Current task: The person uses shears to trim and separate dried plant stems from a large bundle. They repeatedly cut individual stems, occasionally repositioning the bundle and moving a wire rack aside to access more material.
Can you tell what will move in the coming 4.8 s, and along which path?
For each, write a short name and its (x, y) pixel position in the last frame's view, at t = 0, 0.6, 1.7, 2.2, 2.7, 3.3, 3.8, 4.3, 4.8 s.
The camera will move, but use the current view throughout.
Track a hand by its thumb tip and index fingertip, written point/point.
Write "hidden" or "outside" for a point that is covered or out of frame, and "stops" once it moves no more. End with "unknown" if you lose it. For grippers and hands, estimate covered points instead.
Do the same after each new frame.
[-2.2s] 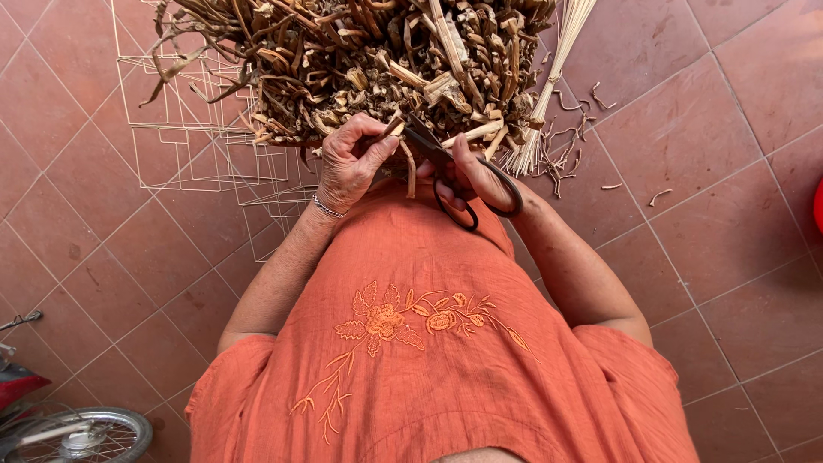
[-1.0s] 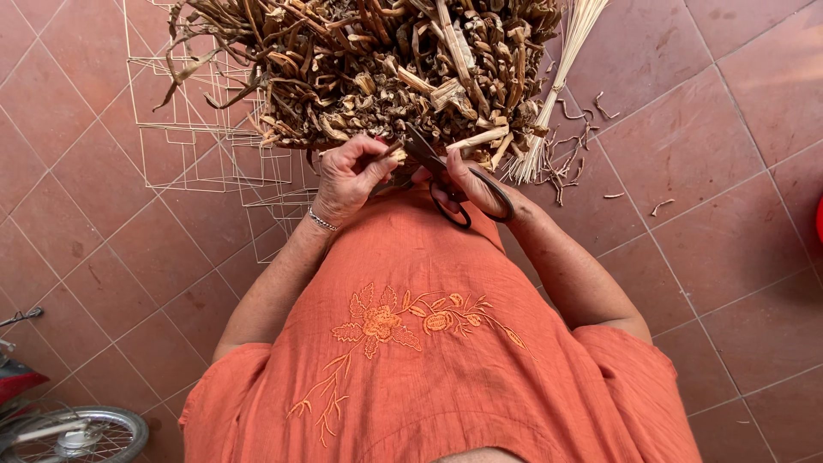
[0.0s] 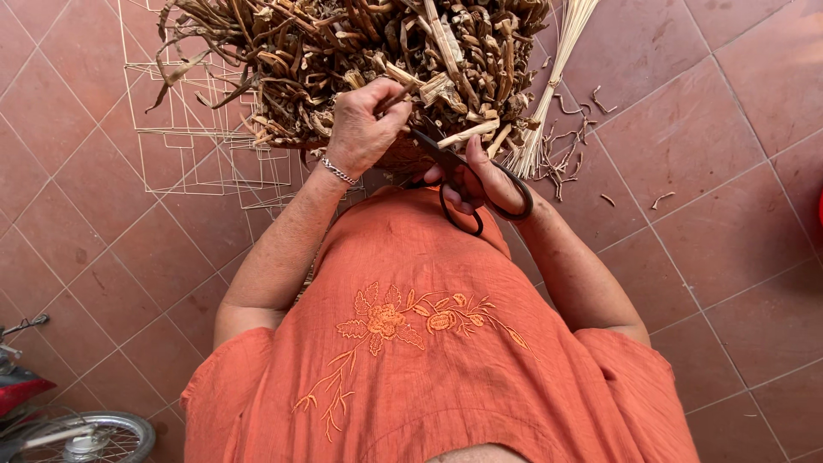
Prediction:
black metal shears: (460, 174) (457, 169) (382, 130) (290, 132) (307, 126) (289, 121) (284, 126) (287, 120) (273, 115)
handful of cut brown stem pieces: (392, 99) (360, 109) (229, 130) (238, 114) (253, 112) (241, 132) (247, 116) (192, 123) (216, 118)
left hand: (407, 99)/(404, 102) (389, 114)/(386, 119) (245, 115)/(237, 111) (253, 113)/(246, 116) (272, 111)/(262, 115) (255, 139)/(246, 124) (261, 114)/(251, 117) (208, 110)/(211, 111) (236, 107)/(228, 91)
right hand: (479, 135)/(430, 184) (458, 144)/(438, 180) (379, 164)/(365, 104) (294, 172)/(292, 115) (312, 164)/(332, 115) (305, 160)/(286, 94) (288, 164)/(285, 95) (301, 163)/(290, 97) (285, 163)/(285, 96)

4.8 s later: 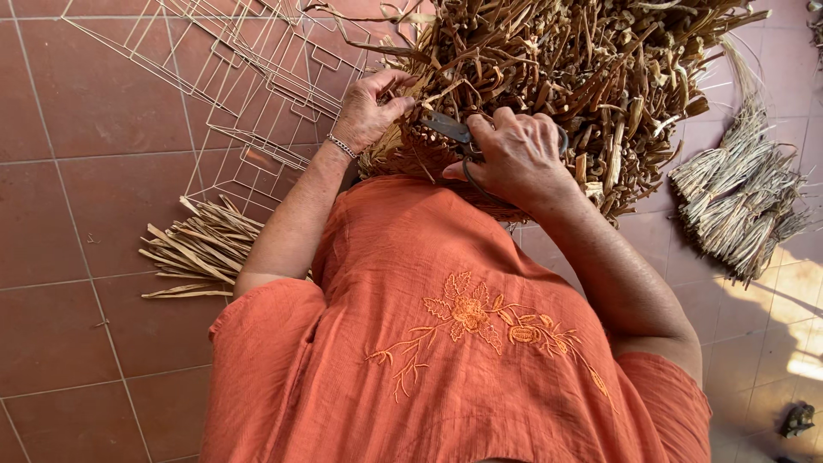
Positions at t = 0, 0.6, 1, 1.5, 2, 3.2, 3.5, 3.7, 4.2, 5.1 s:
black metal shears: (460, 134) (408, 103) (409, 101) (389, 118) (363, 120) (514, 182) (493, 155) (477, 141) (462, 141) (461, 143)
handful of cut brown stem pieces: (390, 90) (375, 95) (336, 60) (279, 8) (279, 54) (452, 126) (442, 94) (439, 89) (434, 86) (405, 46)
left hand: (423, 98)/(423, 80) (399, 85)/(394, 83) (365, 47)/(361, 50) outside (313, 53)/(316, 58) (458, 119)/(456, 94) (452, 95)/(449, 98) (453, 99)/(446, 101) (449, 99)/(447, 100) (423, 70)/(420, 76)
right hand: (447, 180)/(478, 126) (427, 133)/(451, 109) (410, 131)/(447, 118) (384, 76)/(372, 120) (361, 72)/(340, 124) (487, 203)/(518, 167) (466, 189)/(499, 146) (450, 179)/(488, 128) (440, 170)/(485, 150) (442, 177)/(483, 154)

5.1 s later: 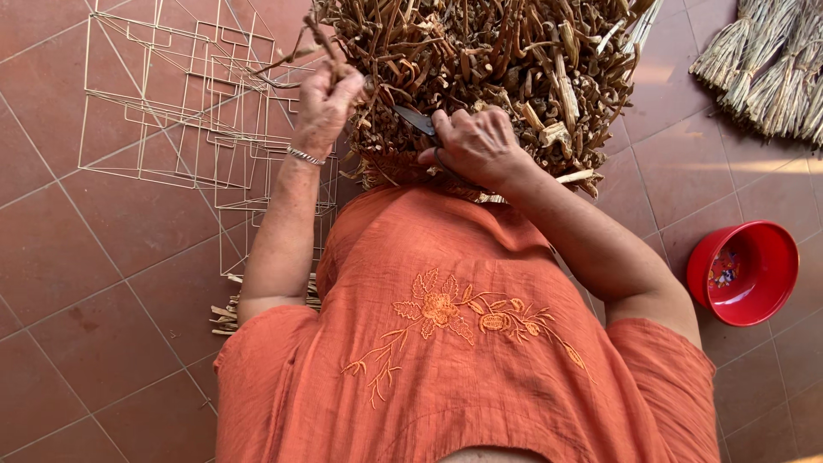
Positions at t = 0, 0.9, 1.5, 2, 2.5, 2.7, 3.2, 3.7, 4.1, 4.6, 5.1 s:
black metal shears: (427, 126) (465, 130) (418, 137) (447, 111) (430, 114) (433, 118) (442, 104) (427, 99) (423, 100) (415, 107) (439, 105)
handful of cut brown stem pieces: (334, 62) (371, 124) (363, 97) (380, 95) (386, 94) (358, 84) (374, 91) (376, 68) (393, 71) (396, 61) (354, 57)
left hand: (360, 75)/(361, 82) (376, 120)/(378, 121) (363, 98)/(364, 102) (391, 102)/(382, 86) (394, 83)/(386, 87) (366, 73)/(368, 78) (387, 93)/(376, 93) (405, 93)/(389, 74) (392, 84)/(388, 78) (393, 82)/(388, 76) (371, 86)/(367, 83)
right hand: (422, 165)/(453, 128) (456, 174)/(470, 116) (414, 175)/(444, 137) (439, 157)/(461, 100) (420, 152)/(453, 118) (425, 154)/(460, 124) (431, 153)/(457, 87) (420, 149)/(434, 78) (418, 151)/(434, 83) (407, 145)/(436, 90) (431, 157)/(455, 100)

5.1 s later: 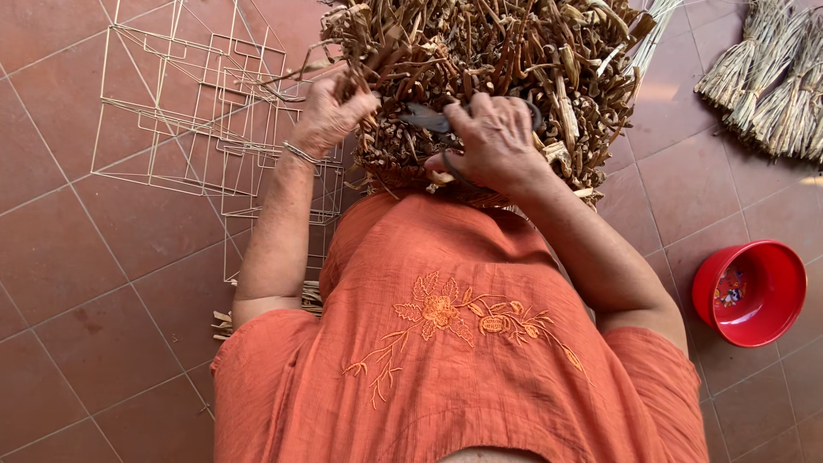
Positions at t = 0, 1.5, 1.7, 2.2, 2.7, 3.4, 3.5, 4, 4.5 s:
black metal shears: (440, 122) (423, 109) (427, 109) (412, 123) (561, 132) (517, 96) (520, 102) (594, 134) (564, 120)
handful of cut brown stem pieces: (360, 75) (406, 60) (398, 59) (399, 64) (434, 71) (488, 39) (480, 30) (485, 29) (521, 46)
left hand: (375, 102)/(371, 99) (399, 75)/(392, 73) (395, 77)/(386, 74) (397, 79)/(391, 84) (441, 93)/(437, 90) (493, 60)/(482, 63) (492, 54)/(478, 60) (487, 49)/(491, 46) (506, 68)/(501, 71)
right hand: (431, 172)/(455, 117) (413, 135)/(453, 120) (413, 148)/(452, 108) (401, 166)/(429, 108) (534, 166)/(568, 119) (536, 104)/(540, 95) (525, 120)/(547, 112) (628, 103)/(566, 129) (585, 77)/(544, 124)

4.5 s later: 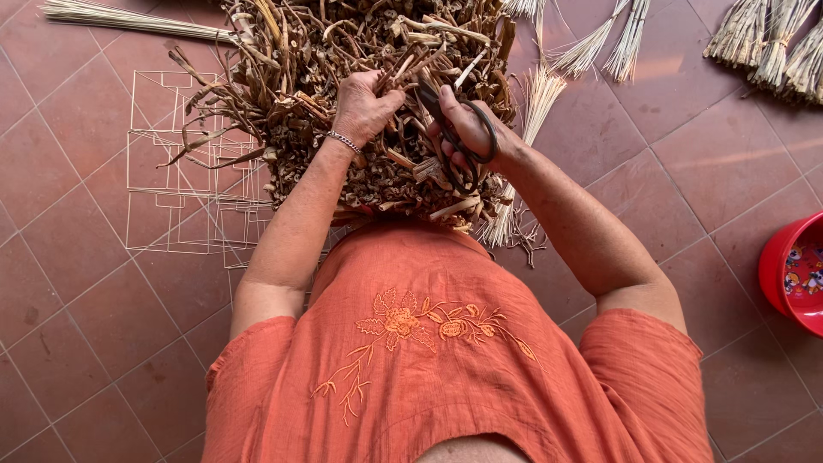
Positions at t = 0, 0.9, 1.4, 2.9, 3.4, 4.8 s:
black metal shears: (447, 129) (456, 114) (431, 116) (402, 118) (410, 113) (364, 85)
large bundle of dried brown stems: (383, 100) (383, 100) (383, 100) (383, 100) (383, 100) (397, 86)
handful of cut brown stem pieces: (404, 71) (395, 76) (401, 76) (379, 83) (407, 76) (302, 289)
left hand: (396, 93)/(394, 96) (379, 98)/(384, 86) (390, 103)/(383, 98) (378, 105)/(362, 104) (396, 84)/(389, 79) (315, 287)/(312, 298)
right hand: (446, 87)/(435, 136) (434, 134)/(451, 108) (447, 145)/(455, 108) (405, 155)/(416, 105) (409, 143)/(425, 104) (359, 107)/(350, 73)

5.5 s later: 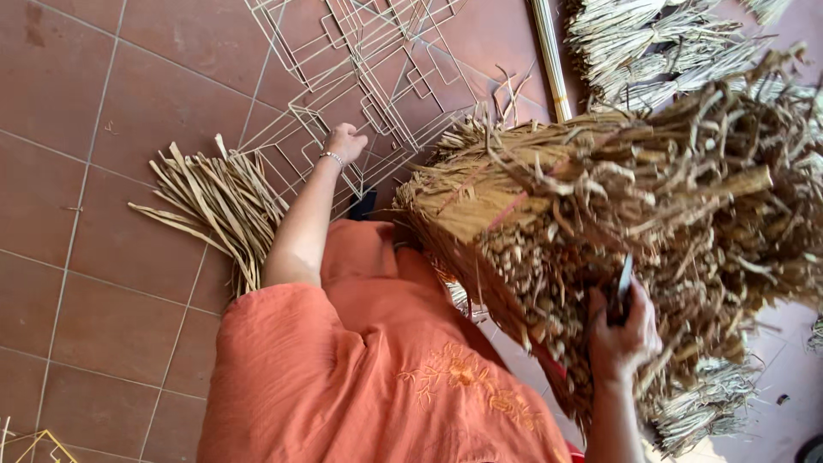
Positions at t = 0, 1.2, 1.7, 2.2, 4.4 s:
large bundle of dried brown stems: (624, 257) hidden hidden hidden (511, 157)
stack of wire basket frames: (360, 84) (360, 84) (377, 53) (378, 68) outside
left hand: (378, 131)/(365, 130) (427, 34)/(422, 7) (399, 42)/(387, 33) (393, 52)/(395, 54) outside

